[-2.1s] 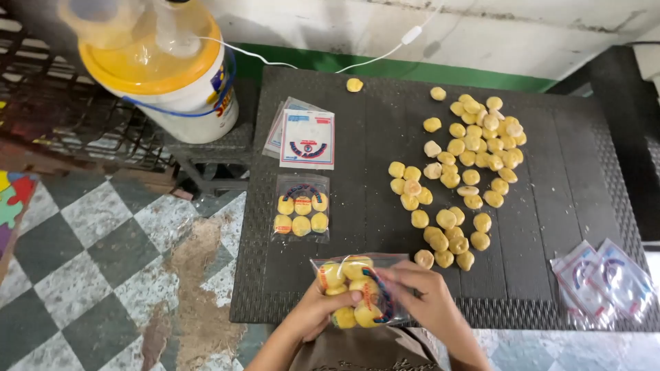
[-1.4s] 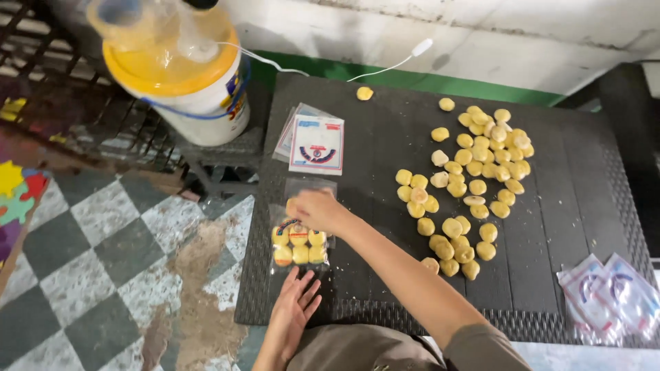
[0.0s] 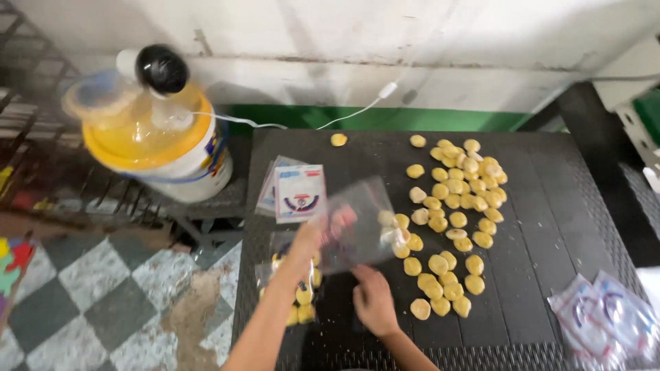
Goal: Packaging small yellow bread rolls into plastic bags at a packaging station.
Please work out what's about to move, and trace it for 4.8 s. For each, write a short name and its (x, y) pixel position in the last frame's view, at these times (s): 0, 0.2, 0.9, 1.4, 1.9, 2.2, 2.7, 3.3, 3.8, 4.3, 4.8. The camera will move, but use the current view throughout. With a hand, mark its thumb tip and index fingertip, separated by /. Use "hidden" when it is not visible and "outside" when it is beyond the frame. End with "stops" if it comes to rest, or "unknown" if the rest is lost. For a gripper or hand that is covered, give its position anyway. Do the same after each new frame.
clear printed plastic bag: (356, 225) (352, 277) (359, 342) (366, 344) (401, 337) (397, 305) (426, 330) (435, 328) (442, 326) (468, 321) (457, 331)
yellow bread roll: hidden hidden hidden hidden (402, 320) hidden hidden hidden (417, 321) (453, 324) (433, 328)
yellow bread roll: (427, 281) (427, 281) (427, 281) (427, 281) (427, 281) (427, 281) (425, 325) (431, 332) (435, 338) (450, 343) (441, 356)
left hand: (328, 216)/(344, 219) (323, 265)/(324, 291) (350, 337)/(340, 326) (342, 318)/(357, 318) (383, 307)/(404, 303) (395, 321)/(412, 306) (402, 337)/(416, 310) (424, 346)/(439, 317) (422, 336)/(418, 310) (462, 339)/(446, 309) (437, 331)/(450, 326)
right hand: (360, 288)/(354, 271) (448, 278)/(440, 273) (359, 345)/(377, 356) (427, 295)/(434, 274) (405, 328)/(410, 314) (429, 295)/(431, 283) (432, 337)/(435, 328) (424, 364)/(412, 342) (471, 344)/(481, 350) (489, 331)/(464, 319) (463, 347)/(437, 311)

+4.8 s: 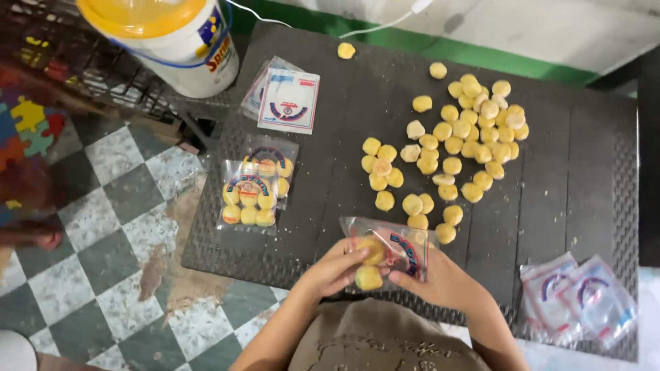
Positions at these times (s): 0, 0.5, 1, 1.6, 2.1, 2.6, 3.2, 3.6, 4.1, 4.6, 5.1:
clear printed plastic bag: (384, 254) (361, 242) (334, 251) (339, 280) (318, 269) (307, 247) (340, 280) (339, 279) (312, 234) (309, 242) (319, 264)
yellow bread roll: (369, 250) (343, 244) (316, 264) (319, 288) (303, 270) (291, 257) (325, 286) (323, 283) (295, 235) (292, 249) (304, 274)
yellow bread roll: (368, 277) (342, 265) (330, 286) (325, 314) (298, 294) (299, 280) (331, 312) (321, 310) (290, 257) (295, 273) (312, 300)
yellow bread roll: hidden hidden hidden (341, 258) (304, 246) (272, 240) (306, 267) (311, 259) (286, 213) (276, 229) (283, 257)
pale-sided yellow bread roll: (382, 167) (382, 167) (382, 167) (382, 167) (382, 167) (382, 162) (357, 274) (359, 300) (317, 253) (320, 260) (335, 278)
yellow bread roll: (377, 180) (377, 180) (377, 180) (377, 180) (377, 180) (377, 180) (377, 180) (377, 180) (377, 180) (378, 185) (367, 231)
left hand: (370, 252)/(388, 254) (346, 221)/(366, 228) (318, 264)/(330, 234) (330, 290)/(348, 265) (312, 255)/(326, 253) (289, 238)/(309, 225) (317, 261)/(338, 242) (323, 255)/(350, 248) (294, 208)/(322, 203) (282, 224)/(308, 210) (289, 249)/(312, 228)
right hand: (388, 273)/(381, 237) (438, 243)/(429, 241) (385, 249)/(386, 249) (356, 263)/(350, 242) (344, 266)/(313, 241) (378, 165)/(384, 157) (370, 274)/(350, 262) (362, 297)/(359, 296) (375, 181)/(384, 176) (369, 197)/(386, 186) (377, 236)/(366, 209)

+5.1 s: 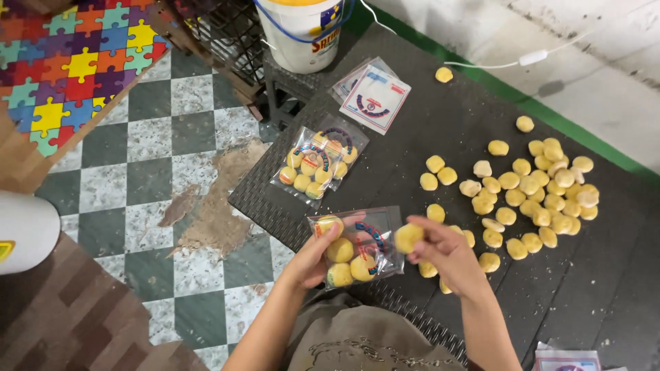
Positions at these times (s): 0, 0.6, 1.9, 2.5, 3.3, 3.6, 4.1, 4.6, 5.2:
clear printed plastic bag: (357, 247) (369, 256) (375, 260) (367, 259) (287, 176) (292, 175) (287, 175) (284, 185) (327, 215)
yellow bread roll: (340, 250) (353, 251) (354, 263) (348, 268) hidden hidden hidden hidden hidden
yellow bread roll: (339, 275) (345, 275) (352, 285) (349, 289) hidden hidden hidden hidden hidden
yellow bread roll: (328, 228) (350, 228) (347, 238) (336, 241) hidden hidden hidden hidden hidden
pale-sided yellow bread roll: (363, 268) (370, 277) (376, 282) (374, 284) hidden hidden hidden hidden hidden
yellow bread roll: (408, 238) (382, 250) (382, 257) (372, 259) hidden hidden hidden hidden hidden
yellow bread roll: (435, 213) (435, 213) (410, 244) (372, 234) hidden hidden hidden hidden hidden
left hand: (339, 222)/(361, 214) (365, 259)/(390, 229) (371, 258)/(388, 229) (363, 257)/(374, 242) (282, 205)/(271, 172) (296, 204)/(290, 173) (274, 177)/(263, 154) (280, 155)/(279, 155) (306, 183)/(303, 181)
right hand: (418, 246)/(415, 219) (401, 259)/(388, 243) (424, 254)/(419, 233) (422, 240)/(413, 227) (306, 157)/(304, 163) (313, 170)/(322, 161) (305, 165)/(306, 168) (306, 175)/(312, 174) (336, 214)/(340, 207)

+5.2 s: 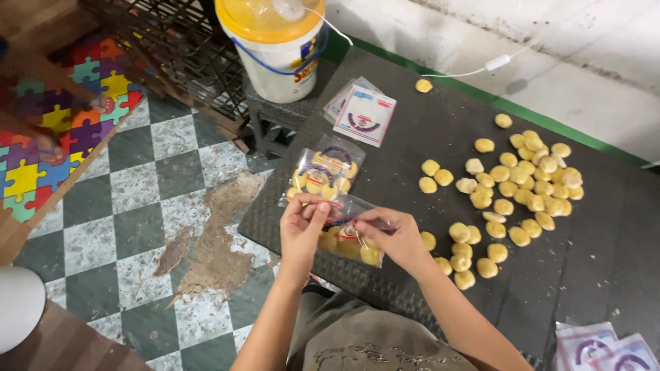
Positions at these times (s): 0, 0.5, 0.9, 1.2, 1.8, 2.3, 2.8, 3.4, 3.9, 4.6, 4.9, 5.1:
clear printed plastic bag: (349, 232) (360, 243) (323, 233) (309, 201) stops
clear printed plastic bag: (365, 115) (365, 115) (365, 115) (365, 115) (365, 115) (370, 111) (377, 210) (309, 232) (200, 165) (211, 168) (230, 184) (257, 188)
left hand: (325, 204)/(322, 203) (351, 237)/(347, 233) (315, 220)/(313, 213) (321, 222)/(323, 194) (367, 139)/(368, 111) (374, 120)/(378, 112) (360, 179)/(358, 202) (314, 212)/(307, 228) (210, 160)/(185, 160) (200, 159)/(210, 167) (214, 169)/(236, 170) (237, 160)/(235, 165)
right hand: (357, 229)/(359, 222) (371, 227)/(368, 225) (351, 206)/(344, 214) (327, 192)/(328, 200) (366, 216)/(371, 197) (369, 219)/(374, 198) (368, 221)/(374, 219) (320, 224)/(326, 232) (240, 142)/(243, 147) (214, 179)/(208, 185) (314, 174)/(311, 173) (432, 173)/(429, 162)

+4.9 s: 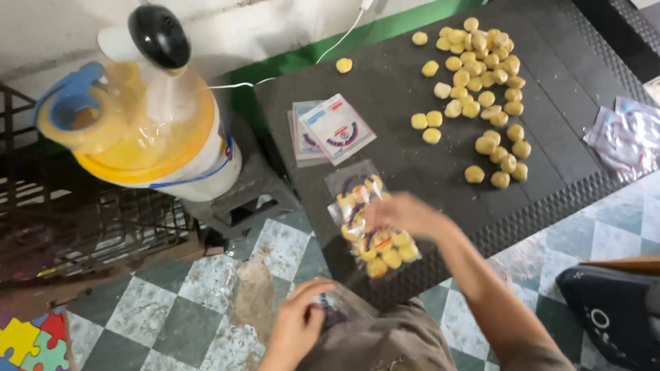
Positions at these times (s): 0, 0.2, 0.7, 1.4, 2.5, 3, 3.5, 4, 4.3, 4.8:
clear printed plastic bag: (342, 304) (364, 281) (461, 189) (438, 204) (466, 217) (457, 208) (426, 226) (450, 191) (493, 199) (501, 220)
yellow bread roll: (419, 121) (419, 121) (422, 125) hidden (464, 240) (461, 231) (428, 255) (450, 220) (501, 225) (492, 251)
yellow bread roll: (434, 118) hidden hidden hidden (422, 234) (417, 228) (391, 246) (409, 216) (452, 221) (446, 244)
yellow bread roll: (474, 174) (474, 174) (474, 174) (474, 174) (474, 174) (474, 174) (469, 178) (512, 155) (478, 186) (459, 213)
left hand: (313, 308)/(334, 289) (324, 281)/(331, 287) (432, 171)/(447, 174) (464, 185)/(471, 188) (451, 218)/(452, 211) (444, 209)/(444, 203) (406, 230)/(411, 223) (431, 199)/(430, 190) (482, 199)/(477, 187) (475, 218)/(477, 217)
right hand: (373, 219)/(368, 222) (429, 126)/(416, 120) (421, 134)/(422, 122) (458, 205)/(449, 200) (627, 201)/(628, 216) outside (472, 184)/(461, 169) (522, 162)/(510, 151) (502, 177)/(490, 173) (517, 237)/(525, 236)

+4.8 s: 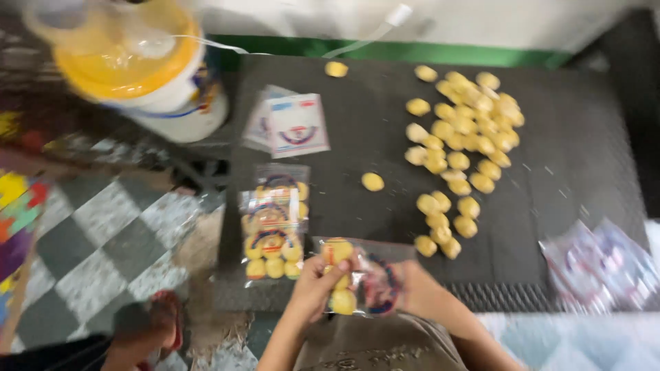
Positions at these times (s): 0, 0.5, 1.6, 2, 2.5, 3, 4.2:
clear printed plastic bag: (366, 277) (353, 235) (373, 273) (354, 260) (385, 279) (383, 269) (366, 283)
yellow bread roll: (342, 302) (340, 263) (351, 300) (333, 289) (358, 304) (362, 298) (353, 311)
yellow bread roll: (339, 278) (328, 241) (345, 273) (324, 263) (357, 277) (352, 269) (345, 286)
yellow bread roll: (337, 251) (320, 219) (342, 248) (319, 238) (361, 250) (349, 247) (341, 265)
yellow bread roll: (451, 247) (441, 235) (377, 298) (358, 286) (385, 308) (388, 296) (381, 306)
yellow bread roll: (426, 245) (426, 245) (426, 245) (420, 259) (396, 281) (382, 272) (374, 285)
yellow bread roll: hidden hidden hidden (451, 250) (451, 250) (451, 250) (369, 259)
left hand: (349, 264)/(355, 265) (336, 251)/(337, 228) (358, 286)/(367, 247) (333, 273)/(344, 235) (368, 289)/(390, 251) (374, 277)/(386, 258) (370, 285)/(376, 261)
right hand: (366, 300)/(373, 303) (436, 238)/(438, 224) (443, 271)/(438, 277) (410, 263)/(423, 256) (427, 288)/(399, 260) (463, 240)/(454, 236) (388, 270)/(380, 249)

